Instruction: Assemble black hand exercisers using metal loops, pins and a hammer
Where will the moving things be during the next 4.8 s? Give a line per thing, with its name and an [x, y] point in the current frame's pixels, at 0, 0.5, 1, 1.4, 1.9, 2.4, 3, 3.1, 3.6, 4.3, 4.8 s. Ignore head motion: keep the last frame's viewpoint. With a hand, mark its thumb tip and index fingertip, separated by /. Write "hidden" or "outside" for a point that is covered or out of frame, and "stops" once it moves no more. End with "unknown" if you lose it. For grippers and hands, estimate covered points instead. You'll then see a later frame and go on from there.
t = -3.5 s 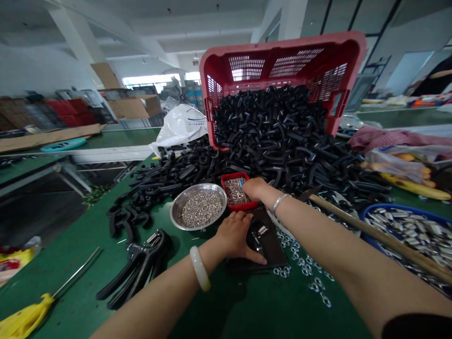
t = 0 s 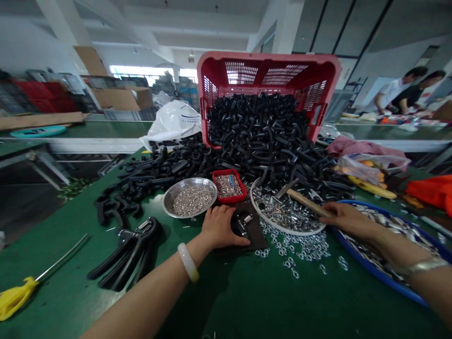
wooden-handled hammer: [338, 218] [305, 240] [342, 226] stops
black hand exerciser: [239, 227] [238, 228] [238, 230] [232, 212] [234, 226] [233, 226] [232, 228] stops
blue-handled pick tool: [232, 183] [232, 183] [232, 183] [232, 183] [232, 183] [228, 178] [255, 201] [254, 201] [255, 205] [260, 204] [246, 209]
left hand: [249, 244]/[235, 210] [247, 244]/[235, 210] [244, 241]/[237, 217] [233, 193]/[235, 219] [231, 212]/[228, 205] stops
right hand: [319, 218]/[317, 213] [291, 238]/[275, 218] [317, 215]/[310, 205] [252, 211]/[246, 207] [245, 203]/[243, 203] [226, 181]/[229, 179] [247, 206]/[250, 204] [247, 205]/[251, 203] [247, 208]/[250, 206] [248, 208]/[254, 205] [242, 214]/[242, 209]

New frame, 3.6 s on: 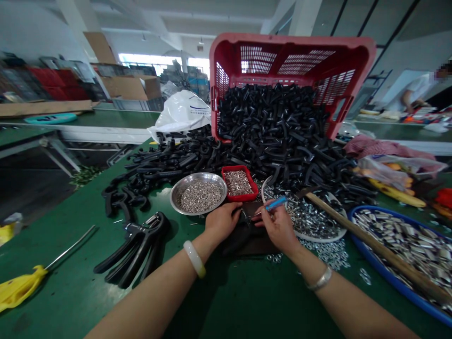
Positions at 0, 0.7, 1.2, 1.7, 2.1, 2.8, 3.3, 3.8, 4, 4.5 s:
blue-handled pick tool: [270, 206] [276, 206] [261, 210] [270, 171] [246, 172] [242, 175] stops
small metal pin: hidden hidden hidden hidden hidden hidden [213, 190] [226, 190] [230, 191] [238, 193]
left hand: [240, 211]/[241, 204] [239, 210]/[241, 204] [240, 211]/[241, 204] [240, 209]/[242, 203] [213, 201]/[211, 196] [202, 198]/[200, 198] [213, 191]/[213, 195] [225, 191]/[225, 192] [230, 191]/[228, 194] [240, 194]/[237, 198]
right hand: [261, 209]/[264, 206] [263, 209]/[268, 206] [256, 216]/[255, 210] [257, 181]/[257, 174] [242, 180]/[245, 182] [211, 196]/[211, 195] [214, 191]/[213, 190] [229, 194]/[223, 192] [232, 194]/[228, 194] [244, 194]/[243, 195]

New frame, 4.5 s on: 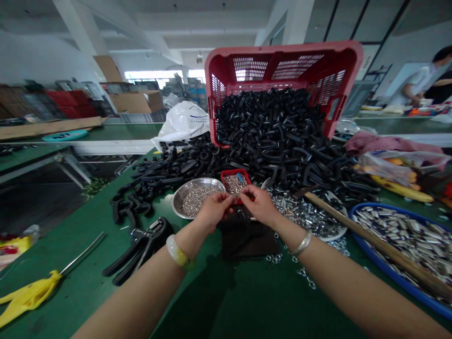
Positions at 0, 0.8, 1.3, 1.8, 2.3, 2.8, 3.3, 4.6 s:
small metal pin: [234, 196] [244, 215] [244, 218] [245, 217] [245, 218] hidden hidden hidden
left hand: [236, 197]/[234, 201] [243, 216]/[242, 215] [243, 217]/[241, 217] [242, 217]/[241, 216] [242, 217]/[240, 216] [245, 215]/[241, 215] [248, 197]/[249, 209] [229, 218]/[233, 214]
right hand: [240, 196]/[239, 197] [265, 214]/[264, 215] [263, 215]/[260, 213] [262, 213]/[259, 211] [262, 214]/[258, 213] [264, 219]/[254, 217] [251, 206]/[248, 204] [251, 224]/[247, 225]

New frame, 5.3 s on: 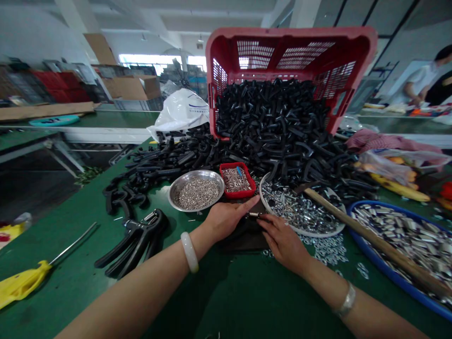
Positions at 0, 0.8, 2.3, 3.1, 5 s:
wooden-handled hammer: [364, 231] [364, 231] hidden [321, 249] [361, 237]
black hand exerciser: [243, 226] [251, 228] [247, 222] [243, 221] [142, 226]
left hand: [242, 214]/[256, 196] [243, 221]/[266, 213] [242, 231]/[248, 215] [241, 230]/[236, 205] unknown

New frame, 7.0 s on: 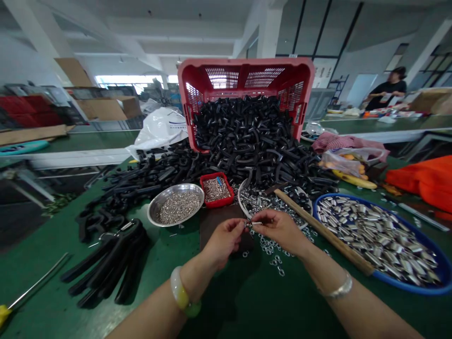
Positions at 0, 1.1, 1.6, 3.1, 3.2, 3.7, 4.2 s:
silver metal spring: [256, 223] [253, 223] [259, 219] [278, 210] [278, 210] [285, 203] [239, 199]
black plastic handle: hidden hidden hidden [245, 167] [248, 171] [238, 192] [229, 232]
left hand: [248, 222]/[247, 224] [245, 225]/[243, 224] [255, 229]/[252, 230] [251, 172]/[243, 169] [257, 173]/[245, 171] [237, 179]/[243, 184] [228, 207]/[237, 221]
right hand: [254, 228]/[253, 221] [253, 224]/[252, 220] [257, 221]/[258, 204] [279, 213]/[276, 204] [279, 214]/[275, 205] [283, 206]/[282, 199] [238, 203]/[238, 196]

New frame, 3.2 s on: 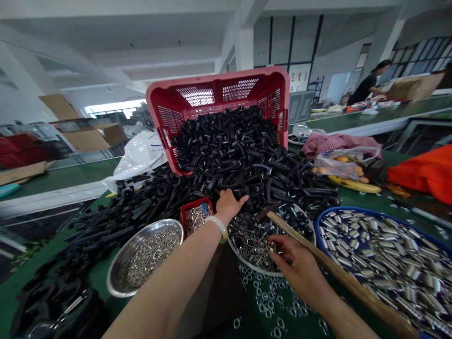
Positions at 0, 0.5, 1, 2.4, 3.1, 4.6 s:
silver metal spring: [272, 248] [278, 240] [209, 260] hidden hidden hidden
black plastic handle: [234, 193] [221, 229] [206, 303] [198, 277] [202, 281] [199, 282]
left hand: [245, 195]/[232, 193] [219, 211]/[226, 216] [205, 258]/[217, 283] [198, 247]/[204, 256] [201, 249]/[210, 263] [205, 250]/[209, 256]
right hand: [274, 254]/[268, 240] [276, 246]/[274, 234] [207, 267]/[209, 253] [285, 254]/[280, 256] [212, 254]/[205, 255] [269, 232]/[266, 226]

